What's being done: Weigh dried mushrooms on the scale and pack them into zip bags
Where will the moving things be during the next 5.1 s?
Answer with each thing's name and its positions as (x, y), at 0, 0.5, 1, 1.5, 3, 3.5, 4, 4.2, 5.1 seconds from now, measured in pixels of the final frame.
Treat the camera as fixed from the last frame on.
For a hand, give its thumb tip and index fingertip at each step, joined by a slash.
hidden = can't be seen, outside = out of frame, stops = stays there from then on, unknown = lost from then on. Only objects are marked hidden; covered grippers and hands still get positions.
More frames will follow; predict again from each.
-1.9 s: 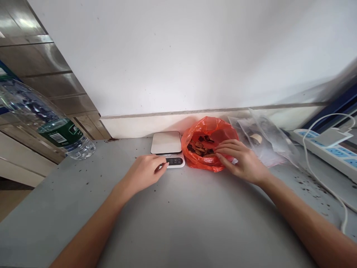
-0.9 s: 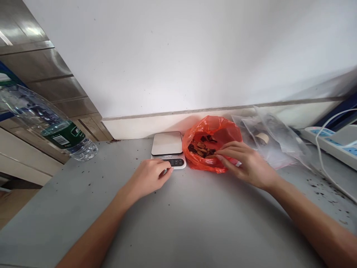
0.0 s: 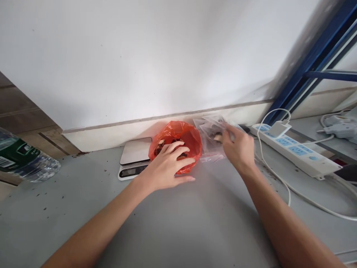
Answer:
clear zip bag of dark mushroom slices: (219, 134) (140, 141) (120, 152) (124, 156) (144, 135) (153, 140) (139, 128) (131, 136) (74, 166)
left hand: (190, 172)/(193, 163) (137, 126)/(137, 137) (119, 128)/(122, 136) (145, 159)/(137, 168) (134, 130)/(130, 120) (156, 122)/(159, 122) (141, 112)/(147, 116) (127, 115)/(132, 123) (80, 149)/(83, 151)
right hand: (223, 128)/(215, 124) (155, 129)/(158, 137) (140, 150)/(156, 157) (131, 156)/(152, 155) (161, 142)/(156, 130) (182, 141)/(183, 137) (168, 142)/(182, 140) (159, 130)/(175, 131) (103, 163)/(103, 170)

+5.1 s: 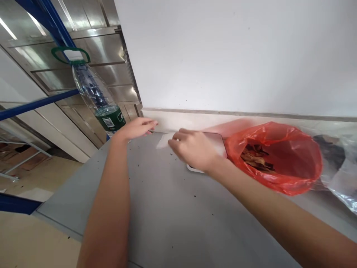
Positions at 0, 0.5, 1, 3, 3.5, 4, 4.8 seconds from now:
clear zip bag of dark mushroom slices: (165, 139) (172, 151) (204, 158) stops
clear zip bag with pale mushroom piece: (343, 179) (343, 179) (343, 179) (268, 130) (257, 143) (261, 145) (255, 123)
left hand: (160, 123)/(158, 127) (171, 136)/(168, 137) (234, 151)/(234, 142) unknown
right hand: (180, 143)/(174, 150) (184, 162)/(179, 161) outside (290, 142)/(282, 139) (238, 140)/(261, 148) (237, 134)/(261, 148) (247, 138)/(243, 106)

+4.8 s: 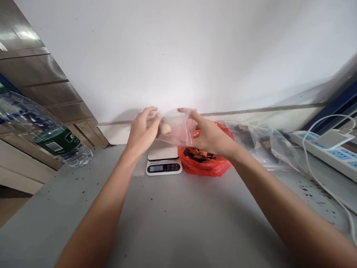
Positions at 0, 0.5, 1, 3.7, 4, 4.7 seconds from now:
clear zip bag with pale mushroom piece: (175, 130) (185, 129) (197, 118) (140, 162) stops
clear zip bag of dried mushrooms: (276, 146) (276, 146) hidden (278, 145) (301, 139) (174, 143)
left hand: (159, 117)/(162, 114) (175, 116)/(174, 116) (180, 107)/(182, 106) (204, 148)/(207, 152) (207, 145)/(210, 141) (170, 127)/(162, 111)
right hand: (177, 141)/(174, 115) (220, 136)/(240, 143) (212, 134)/(215, 135) (263, 145)/(261, 126) (297, 121)/(279, 118) (192, 144)/(205, 148)

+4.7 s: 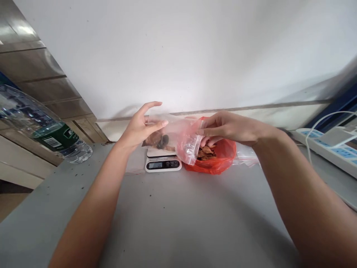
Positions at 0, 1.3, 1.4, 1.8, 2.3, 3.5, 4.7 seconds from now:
clear zip bag of dried mushrooms: (172, 138) (158, 143) (163, 145) (172, 127) (198, 119) (209, 116) (137, 123)
left hand: (169, 123)/(161, 106) (164, 136)/(164, 143) (172, 137)/(171, 145) (162, 115)/(159, 109) (175, 114)/(173, 115) (183, 112)/(181, 107) (141, 127)/(136, 132)
right hand: (191, 140)/(205, 145) (181, 139)/(177, 144) (175, 147)/(167, 146) (174, 144)/(172, 105) (204, 138)/(191, 105) (220, 110)/(229, 112) (167, 120)/(178, 124)

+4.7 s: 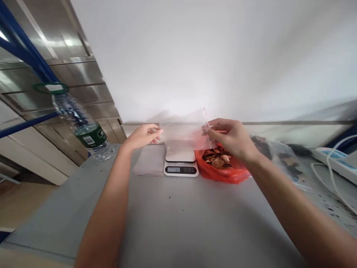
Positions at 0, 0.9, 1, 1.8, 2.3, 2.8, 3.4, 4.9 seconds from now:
clear zip bag of dried mushrooms: (184, 131) (143, 160) (142, 161) (163, 161) stops
clear zip bag of brown mushroom pieces: (289, 164) (289, 164) (289, 164) (289, 164) (295, 166) (270, 154) (210, 139) (194, 145)
left hand: (167, 132)/(161, 136) (149, 157)/(154, 147) (150, 157)/(156, 150) (212, 149)/(217, 148) (224, 163)/(219, 166) (229, 148)/(224, 137) (193, 125)/(186, 126) (185, 141)/(184, 149)
right hand: (197, 128)/(203, 132) (150, 173)/(152, 177) (152, 174)/(151, 178) (259, 129)/(258, 131) (275, 154)/(264, 140) (262, 136)/(258, 124) (222, 151)/(227, 154) (203, 144)/(202, 144)

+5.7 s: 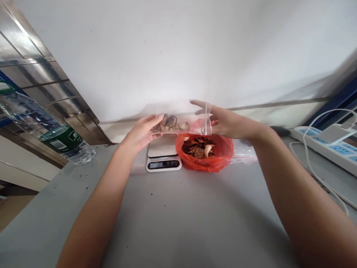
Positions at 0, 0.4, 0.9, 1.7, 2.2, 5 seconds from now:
clear zip bag of brown mushroom pieces: (181, 119) (194, 129) (201, 114) (188, 114) (153, 124) (131, 158)
clear zip bag of dark mushroom pieces: (244, 149) (244, 149) (244, 149) (244, 149) (244, 149) (251, 123)
left hand: (167, 115)/(165, 119) (186, 113)/(181, 118) (190, 104)/(190, 107) (169, 106)/(167, 114) (141, 135)/(138, 132) (205, 157)/(211, 152)
right hand: (194, 133)/(185, 108) (217, 140)/(226, 138) (213, 122)/(214, 126) (203, 118)/(214, 120) (168, 118)/(173, 122) (248, 118)/(244, 110)

